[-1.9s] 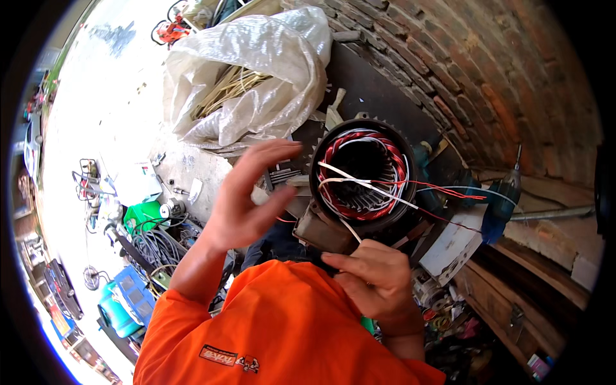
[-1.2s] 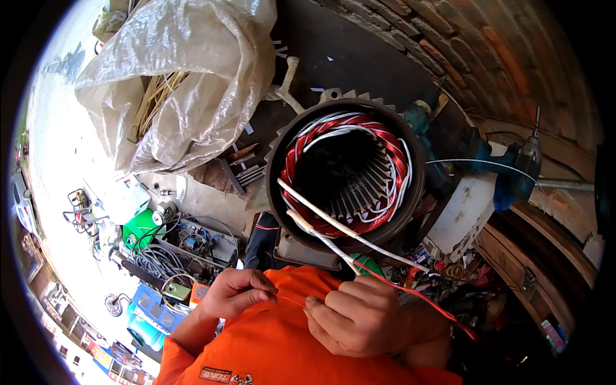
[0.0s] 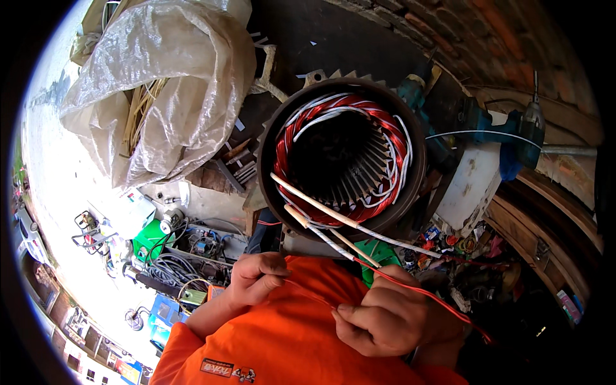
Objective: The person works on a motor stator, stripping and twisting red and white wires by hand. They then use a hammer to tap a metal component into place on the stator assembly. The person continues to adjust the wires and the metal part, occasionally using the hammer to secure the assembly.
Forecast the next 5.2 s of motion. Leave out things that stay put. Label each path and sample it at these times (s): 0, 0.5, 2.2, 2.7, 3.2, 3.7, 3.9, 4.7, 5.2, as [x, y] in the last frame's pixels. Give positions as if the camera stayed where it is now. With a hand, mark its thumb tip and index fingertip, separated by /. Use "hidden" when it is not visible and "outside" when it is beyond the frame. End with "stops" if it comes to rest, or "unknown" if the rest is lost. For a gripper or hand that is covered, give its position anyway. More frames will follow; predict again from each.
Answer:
red lead wire with white sleeve: [366, 258] [376, 256] [413, 333] [415, 333] [407, 337] [402, 338] [403, 332] [345, 297] [374, 276]
left hand: [285, 288]/[284, 267] [257, 261]/[264, 264] [391, 330]/[397, 331] [386, 331]/[394, 332] [381, 331]/[385, 335] [373, 332]/[376, 333] [376, 329]/[380, 333] [302, 322]/[312, 312] [267, 290]/[258, 283]
right hand: [339, 313]/[349, 312] [374, 301]/[385, 303] [431, 349]/[439, 323] [432, 345]/[447, 323] [427, 343]/[434, 332] [431, 339]/[437, 340] [431, 333]/[431, 328] [339, 318]/[346, 281] [353, 306]/[360, 310]

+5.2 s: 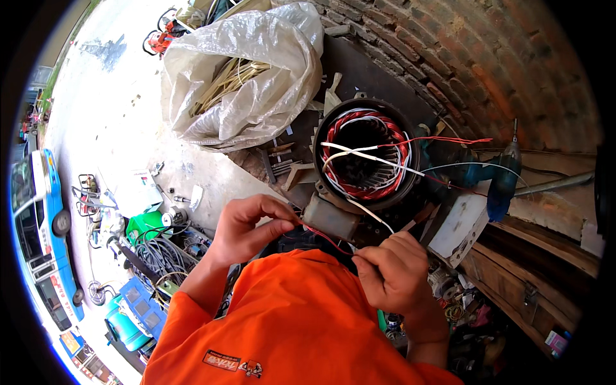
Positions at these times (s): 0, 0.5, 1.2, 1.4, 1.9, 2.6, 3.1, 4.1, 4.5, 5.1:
red lead wire with white sleeve: [381, 221] [381, 231] [368, 233] [368, 233] [378, 223] [372, 201] [370, 202] [368, 203] [360, 204] [368, 209]
left hand: [291, 226]/[286, 219] [302, 245]/[297, 241] [296, 239]/[296, 233] [303, 236]/[302, 229] [282, 241]/[282, 245] [292, 242]/[292, 245] [302, 244]/[306, 245] [296, 243]/[300, 242] [297, 245]/[302, 243] [298, 248]/[302, 244]
right hand: [359, 255]/[367, 254] [351, 261]/[355, 256] [334, 258]/[340, 248] [334, 259]/[340, 250] [360, 254]/[365, 248] [367, 219]/[375, 223] [371, 212]/[374, 208] [375, 222]/[377, 219] [368, 219]/[371, 219] [365, 227]/[364, 217]

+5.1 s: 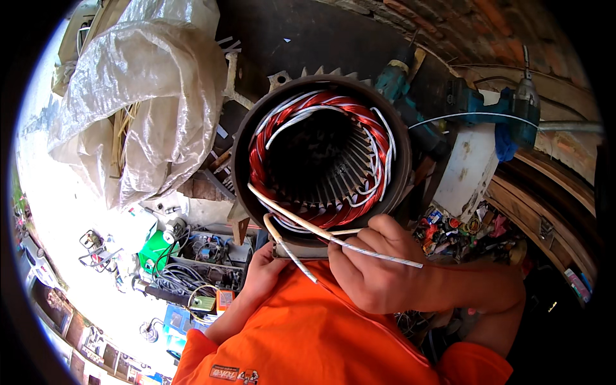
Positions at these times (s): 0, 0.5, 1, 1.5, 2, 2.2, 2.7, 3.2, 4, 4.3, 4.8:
red lead wire with white sleeve: [346, 232] [346, 229] [338, 227] [331, 224] [323, 222] hidden hidden hidden [341, 201] [348, 215] [345, 224]
left hand: [289, 255]/[292, 250] [289, 254]/[292, 249] [289, 256]/[291, 250] [296, 248]/[297, 240] [305, 209]/[308, 203] [308, 194]/[312, 190] [314, 181]/[314, 169] [315, 179]/[313, 164] [307, 212]/[309, 207] [305, 220]/[299, 210] unknown
right hand: [348, 258]/[344, 247] [346, 256]/[347, 248] [347, 254]/[341, 239] [338, 253]/[349, 252] [335, 214]/[344, 212] [337, 201]/[346, 195] [359, 178]/[364, 164] [357, 150]/[365, 138] [349, 237]/[346, 239] [356, 245]/[358, 243] [354, 247]/[347, 238]

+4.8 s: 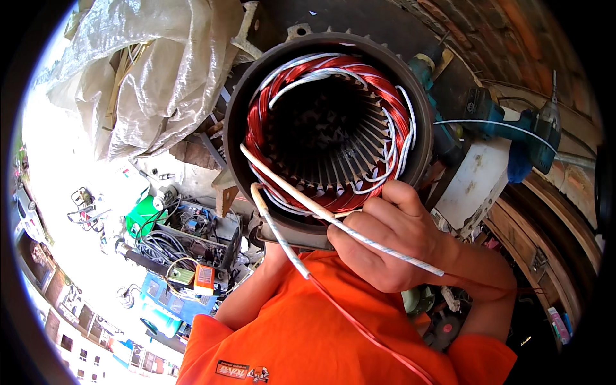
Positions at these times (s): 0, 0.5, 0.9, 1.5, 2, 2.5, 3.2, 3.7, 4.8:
red lead wire with white sleeve: [345, 214] [335, 216] [335, 217] [328, 217] hidden hidden [318, 170] [317, 154] [301, 205]
right hand: [350, 242]/[344, 231] [346, 241]/[338, 232] [349, 245]/[339, 233] [346, 240]/[344, 227] [336, 244]/[342, 227] [340, 239]/[331, 225] [319, 210]/[307, 192] [333, 200]/[315, 197] [299, 180]/[307, 163]

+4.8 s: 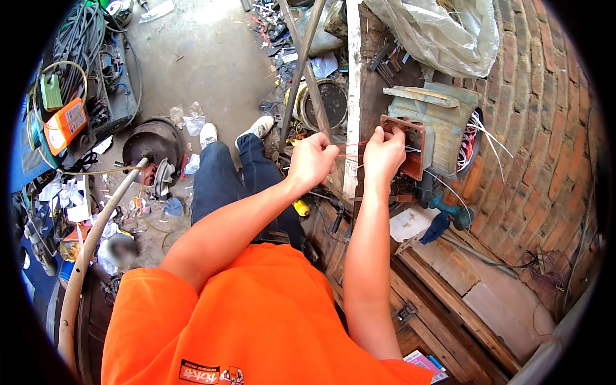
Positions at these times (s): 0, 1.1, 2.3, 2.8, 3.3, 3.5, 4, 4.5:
red lead wire with white sleeve: [352, 144] [333, 122] hidden hidden [340, 106] [333, 107] [347, 134] [316, 104]
left hand: [334, 149]/[331, 156] [402, 139]/[394, 138] [352, 120]/[356, 121] [350, 112]/[353, 124] [353, 122]/[356, 127] [348, 116]/[351, 128] [357, 121]/[360, 126] [310, 98]/[307, 103]
right hand: [380, 130]/[391, 128] [386, 156]/[383, 156] [346, 193]/[348, 172] [350, 193]/[350, 174] [356, 183]/[364, 167] [353, 187]/[358, 177] [377, 183]/[376, 165] [374, 207]/[370, 203]

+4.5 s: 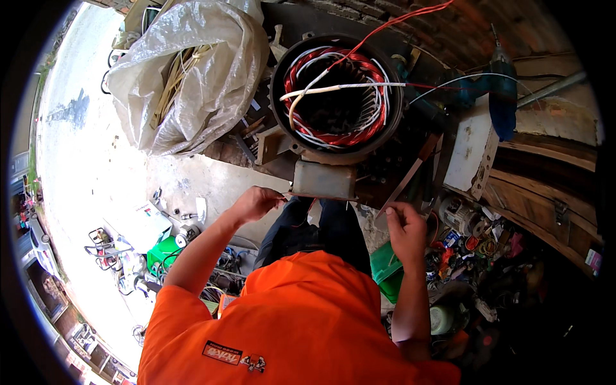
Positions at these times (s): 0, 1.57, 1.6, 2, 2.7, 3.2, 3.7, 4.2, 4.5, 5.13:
red lead wire with white sleeve: [327, 70] [296, 116] [291, 114] [270, 118] [303, 217] [315, 223] [323, 220] [321, 214] [322, 207] [323, 205]
left hand: [278, 204]/[283, 203] [290, 214]/[308, 205] [282, 213]/[300, 204] [256, 186]/[276, 182] [277, 195]/[296, 194] [293, 205]/[309, 203] [306, 206]/[322, 205] [307, 205]/[314, 202] [301, 192]/[319, 190] [306, 187]/[318, 187]
right hand: [389, 211]/[389, 206] [326, 261]/[343, 245] [323, 264]/[340, 247] [306, 224]/[319, 215] [318, 229]/[325, 233] [322, 240]/[336, 245] [343, 227]/[318, 250] [328, 233]/[345, 233] [325, 224]/[324, 227] [329, 230]/[350, 222]

